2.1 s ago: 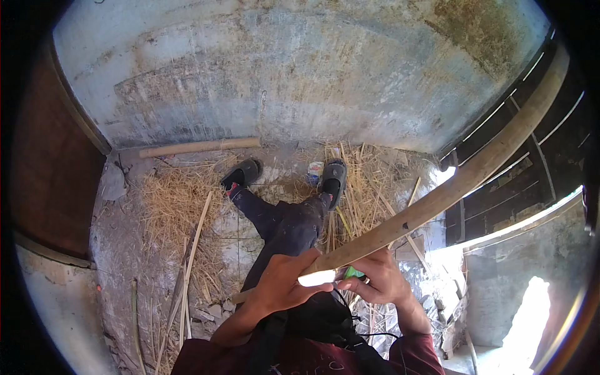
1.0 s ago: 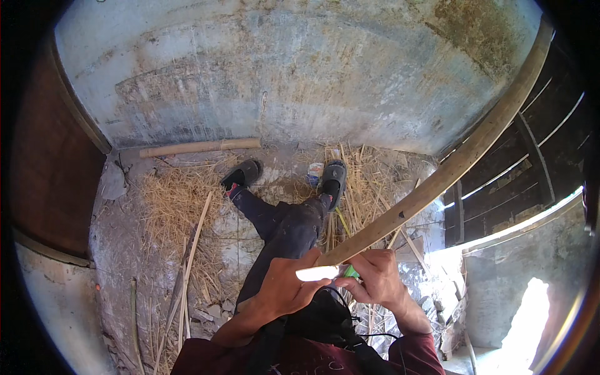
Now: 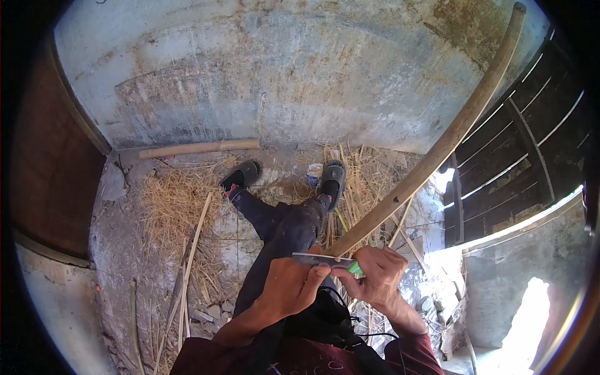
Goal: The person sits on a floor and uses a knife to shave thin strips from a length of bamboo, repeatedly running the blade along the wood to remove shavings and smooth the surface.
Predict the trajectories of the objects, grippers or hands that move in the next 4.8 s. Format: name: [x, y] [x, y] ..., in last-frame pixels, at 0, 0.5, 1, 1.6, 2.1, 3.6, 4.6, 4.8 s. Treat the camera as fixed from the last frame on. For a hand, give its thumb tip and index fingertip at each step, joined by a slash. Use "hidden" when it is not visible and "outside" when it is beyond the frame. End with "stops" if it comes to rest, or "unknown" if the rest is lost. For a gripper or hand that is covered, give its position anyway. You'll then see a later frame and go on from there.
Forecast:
long bamboo strip: [403, 192] [405, 198] [408, 203] [401, 195] [400, 196] [398, 196] [389, 193] [389, 196]
knife with green handle: [336, 262] [336, 264] [335, 269] [332, 264] [331, 261] [344, 251] [335, 258] [336, 258]
left hand: [330, 266]/[324, 269] [327, 269]/[328, 267] [329, 273]/[330, 267] [326, 266]/[332, 262] [323, 263]/[329, 262] [342, 270]/[322, 261] [329, 271]/[323, 265] [330, 269]/[326, 268]
right hand: [327, 271]/[361, 267] [327, 277]/[341, 259] [327, 281]/[335, 259] [325, 275]/[344, 259] [324, 271]/[348, 262] [338, 258]/[360, 255] [329, 267]/[349, 259] [328, 266]/[349, 259]

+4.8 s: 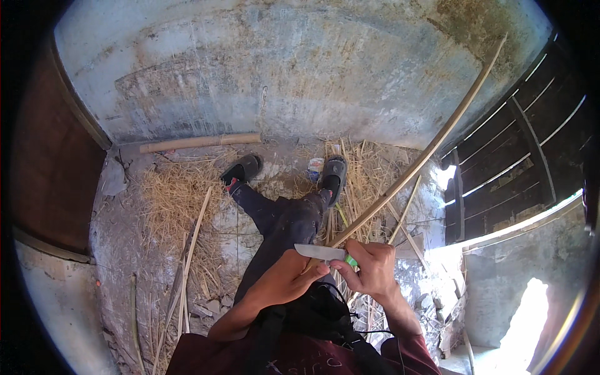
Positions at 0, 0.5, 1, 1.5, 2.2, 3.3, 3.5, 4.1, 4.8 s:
long bamboo strip: [391, 192] [390, 192] [391, 190] [393, 191] [393, 190] [401, 192] [395, 188] [402, 193] [406, 198]
knife with green handle: [336, 254] [342, 249] [343, 247] [344, 248] [336, 250] [336, 253] [346, 242] [348, 246] [347, 250]
left hand: [330, 266]/[326, 265] [333, 264]/[322, 263] [337, 266]/[324, 259] [335, 267]/[317, 263] [340, 269]/[330, 259] [341, 268]/[332, 259] [338, 265]/[323, 248] [340, 268]/[326, 253] [338, 273]/[324, 260]
right hand: [328, 263]/[349, 256] [335, 256]/[358, 252] [334, 255]/[356, 250] [337, 258]/[355, 244] [338, 263]/[346, 257] [340, 260]/[355, 264] [346, 251]/[365, 253] [347, 258]/[368, 258] [348, 259]/[366, 259]

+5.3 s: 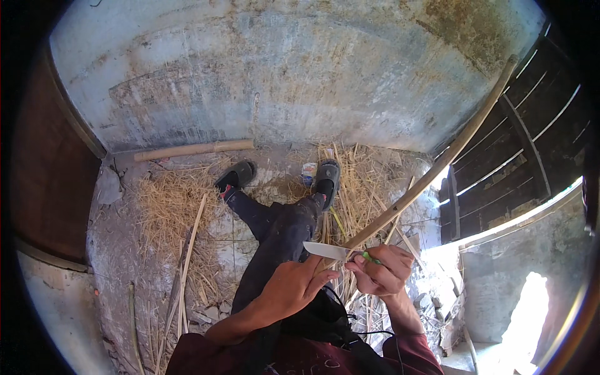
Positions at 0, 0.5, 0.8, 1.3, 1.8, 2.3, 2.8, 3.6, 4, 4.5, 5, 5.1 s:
long bamboo strip: [402, 203] [384, 201] [375, 198] [377, 203] [376, 204] [376, 207] [373, 215] [372, 215] [372, 213] [373, 214] [373, 219] [360, 222]
knife with green handle: [345, 254] [391, 216] [381, 211] [369, 215] [405, 191] [431, 171] [446, 155] [449, 146] [448, 146] [451, 148] [454, 150] [471, 168]
left hand: [337, 276]/[324, 261] [320, 275]/[306, 267] [313, 272]/[299, 268] [312, 273]/[298, 269] [311, 279]/[295, 274] [304, 282]/[288, 277] [299, 288]/[281, 288] [296, 291]/[277, 289] [293, 289]/[276, 286] [294, 286]/[278, 285] [293, 289]/[275, 287] [282, 290]/[264, 286]
right hand: [343, 263]/[363, 264] [394, 225]/[404, 233] [383, 223]/[395, 229] [369, 225]/[380, 225] [401, 203]/[410, 209] [425, 183]/[431, 191] [447, 165]/[448, 172] [452, 156]/[457, 156] [447, 158]/[450, 153] [441, 155]/[439, 155] [458, 155]/[461, 151] [472, 171]/[475, 174]

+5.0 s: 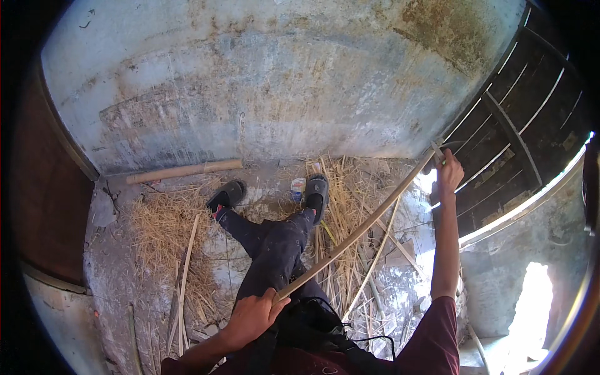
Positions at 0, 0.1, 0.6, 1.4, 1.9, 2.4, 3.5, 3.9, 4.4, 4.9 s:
long bamboo strip: [361, 230] [349, 234] [303, 219] [349, 225] [347, 219] [359, 211] [364, 205] stops
knife with green handle: [440, 155] [459, 170] [414, 207] [391, 196] [403, 200] [343, 246] [327, 261] [325, 261] [327, 261] [330, 260]
left hand: [287, 303]/[270, 301] [276, 304]/[259, 302] [264, 278]/[252, 286] [287, 284]/[284, 287] [281, 279]/[279, 290] [293, 278]/[292, 291] [295, 277]/[295, 291] stops
right hand: [445, 159]/[447, 155] [460, 173]/[463, 175] [411, 218]/[404, 217] [375, 197]/[369, 207] [390, 204]/[393, 197] [340, 260]/[354, 243] [327, 273]/[335, 264] [328, 273]/[334, 266] [330, 272]/[338, 266] [333, 271]/[342, 266]

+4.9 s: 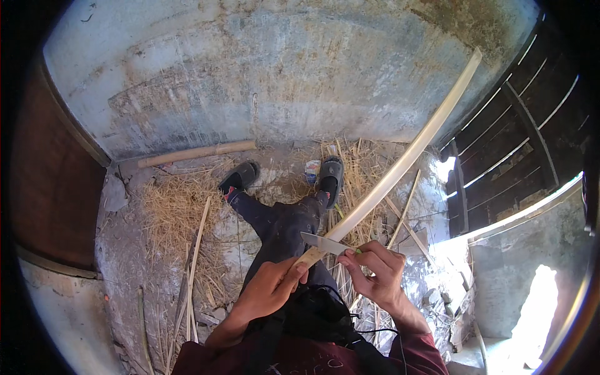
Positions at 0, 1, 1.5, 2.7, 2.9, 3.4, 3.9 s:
long bamboo strip: [380, 190] [380, 190] [378, 191] [356, 191] [366, 190] [372, 196] [373, 195]
knife with green handle: [338, 248] [341, 243] [341, 243] [354, 227] [334, 239] [340, 233] [347, 229]
left hand: [303, 265]/[301, 280] [302, 263]/[297, 279] [302, 264]/[295, 280] [291, 265]/[289, 280] [296, 266]/[292, 280] [302, 271]/[298, 279] [302, 272]/[297, 274]
right hand: [342, 260]/[351, 256] [347, 254]/[357, 254] [346, 253]/[356, 253] [359, 237]/[366, 237] [339, 250]/[348, 247] [342, 244]/[350, 243] [349, 237]/[361, 239]

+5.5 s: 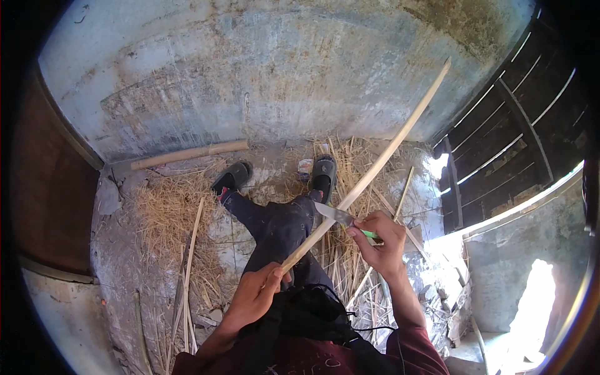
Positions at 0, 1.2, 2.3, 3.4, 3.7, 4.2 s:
long bamboo strip: [356, 191] [368, 192] [368, 190] [388, 189] [380, 186] [384, 188]
knife with green handle: [346, 219] [348, 225] [359, 219] [319, 264] [352, 241] [320, 261]
left hand: [279, 268]/[285, 282] [284, 272]/[283, 283] [291, 274]/[284, 274] [307, 275]/[299, 265] stops
right hand: [348, 230]/[358, 227] [348, 237]/[361, 230] [357, 230]/[370, 224] [321, 272]/[331, 264] [343, 250]/[363, 249] [323, 272]/[333, 262]

